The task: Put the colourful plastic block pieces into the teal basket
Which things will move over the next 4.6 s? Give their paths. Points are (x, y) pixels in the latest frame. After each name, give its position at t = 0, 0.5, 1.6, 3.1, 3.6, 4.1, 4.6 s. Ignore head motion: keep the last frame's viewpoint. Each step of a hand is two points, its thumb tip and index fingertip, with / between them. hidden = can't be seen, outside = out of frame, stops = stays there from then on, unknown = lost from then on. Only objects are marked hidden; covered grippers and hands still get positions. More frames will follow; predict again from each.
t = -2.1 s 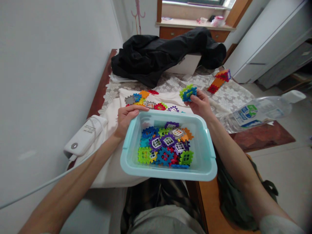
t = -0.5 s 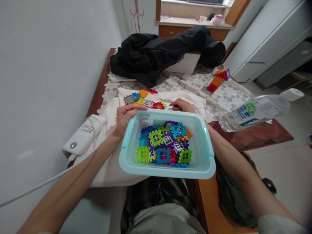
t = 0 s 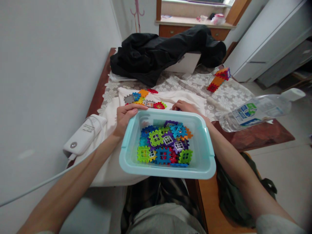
red and purple window block pieces: (175, 109) (175, 108) (194, 105) (165, 143) stops
left hand: (139, 110)/(145, 112) (140, 110)/(146, 111) (139, 111)/(146, 110) (141, 107)/(135, 97) (136, 105)/(138, 95) unknown
right hand: (173, 113)/(174, 111) (170, 111)/(174, 113) (197, 91)/(188, 102) (167, 104)/(174, 106) unknown

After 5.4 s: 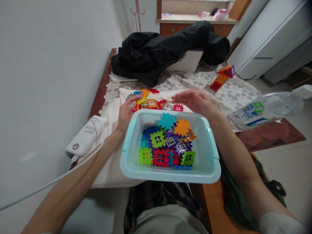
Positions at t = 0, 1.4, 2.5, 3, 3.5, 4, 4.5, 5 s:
orange and teal block pieces: (175, 124) (184, 129) stops
blue and orange block pieces: (141, 93) (139, 97) (175, 100) (183, 96) (146, 148) stops
yellow and red block pieces: (141, 100) (141, 100) (141, 100) (141, 100) (141, 100) (169, 106) (172, 100) (177, 130)
left hand: (138, 103)/(143, 99) (138, 104)/(134, 93) (130, 102)/(142, 98) (141, 114)/(146, 109) stops
right hand: (192, 94)/(175, 97) (141, 100)/(135, 96) (172, 101)/(170, 97) (180, 95)/(183, 91) (181, 97)/(173, 97) (170, 113)/(165, 104) (176, 103)/(175, 97) (197, 97)/(183, 106)

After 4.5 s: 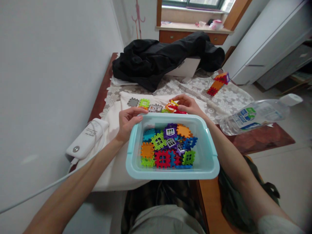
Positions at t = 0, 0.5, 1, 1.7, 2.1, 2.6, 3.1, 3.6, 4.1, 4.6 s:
yellow and red block pieces: (172, 105) (178, 133) (175, 148) stops
red and orange window block pieces: (179, 112) (179, 112) (174, 109) (173, 110) (176, 110) (175, 111) (175, 110) (174, 110) (181, 109) (189, 116)
right hand: (177, 108)/(175, 102) (196, 102)/(183, 110) (171, 114)/(169, 108) (168, 113)/(170, 112) (169, 115)/(173, 113) (170, 114)/(172, 114) unknown

